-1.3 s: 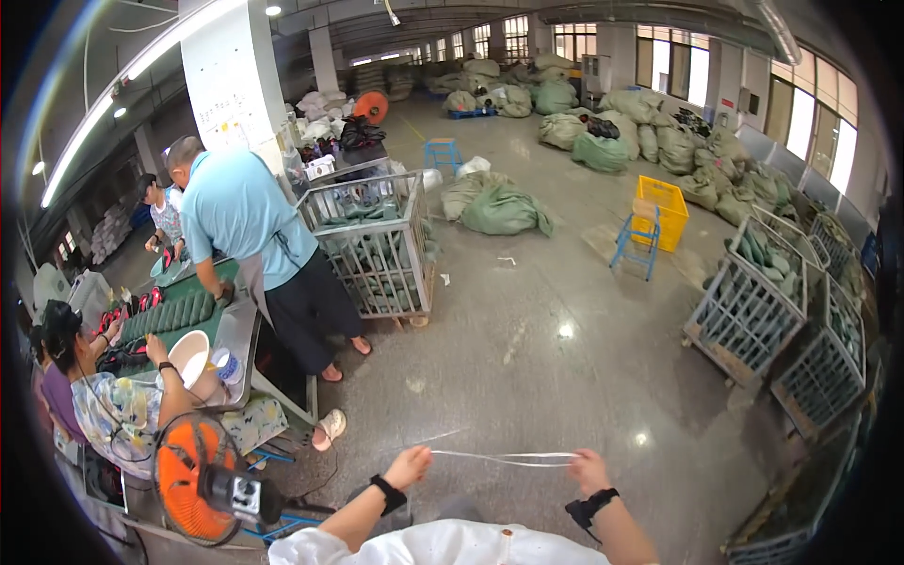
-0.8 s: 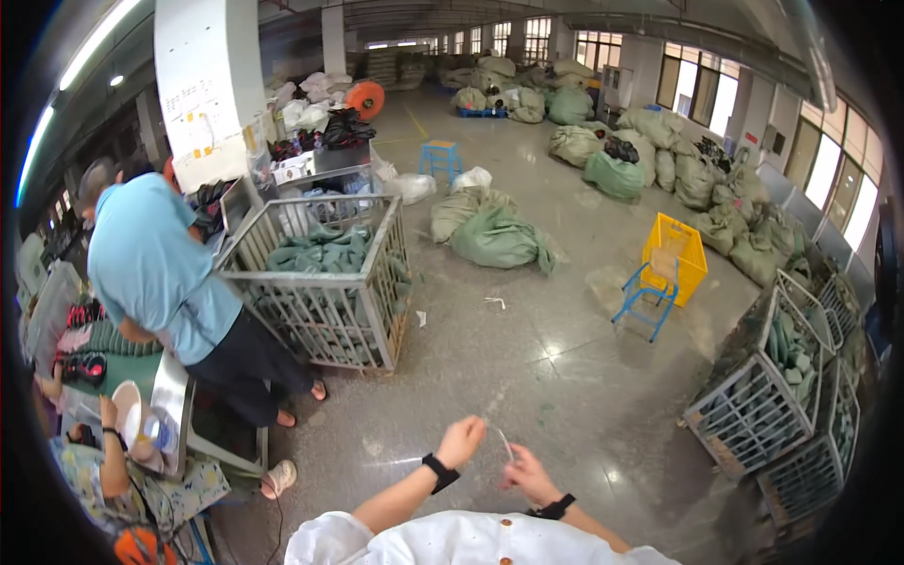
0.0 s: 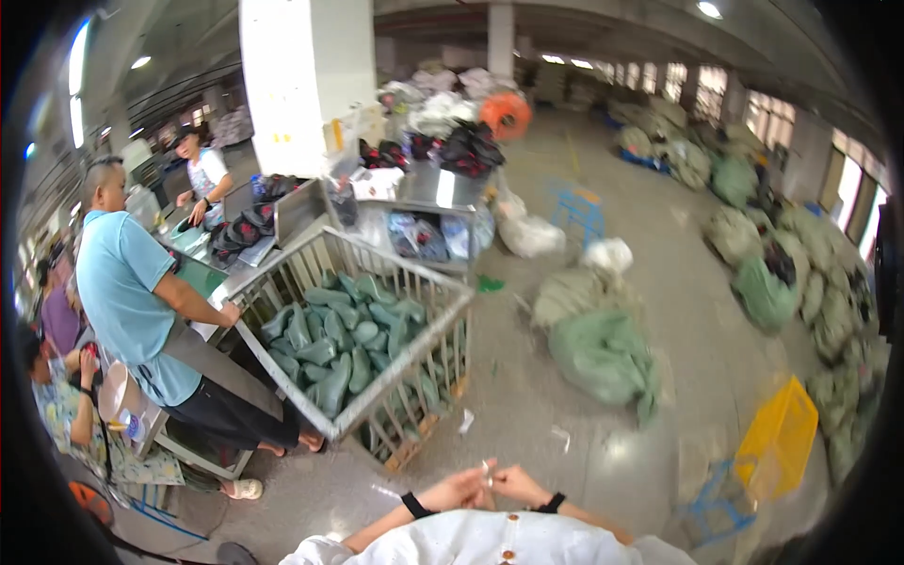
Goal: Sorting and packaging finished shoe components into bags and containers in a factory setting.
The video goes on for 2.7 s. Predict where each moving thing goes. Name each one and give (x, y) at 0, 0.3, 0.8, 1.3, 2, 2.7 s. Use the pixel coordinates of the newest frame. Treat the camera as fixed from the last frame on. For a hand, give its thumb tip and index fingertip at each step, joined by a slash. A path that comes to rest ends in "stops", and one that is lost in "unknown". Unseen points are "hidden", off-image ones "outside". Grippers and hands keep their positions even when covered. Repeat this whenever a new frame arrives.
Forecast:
thin white plastic strip: (489, 475) (551, 389) (545, 287) (498, 247) (544, 213) hidden
left hand: (483, 481)/(494, 465) (538, 403)/(554, 380) (538, 280)/(535, 281) (481, 230)/(482, 232) (472, 191)/(469, 187) (477, 198)/(465, 196)
right hand: (485, 486)/(495, 490) (540, 395)/(537, 395) (552, 291)/(548, 294) (510, 258)/(511, 261) (547, 213)/(548, 217) (513, 195)/(515, 193)

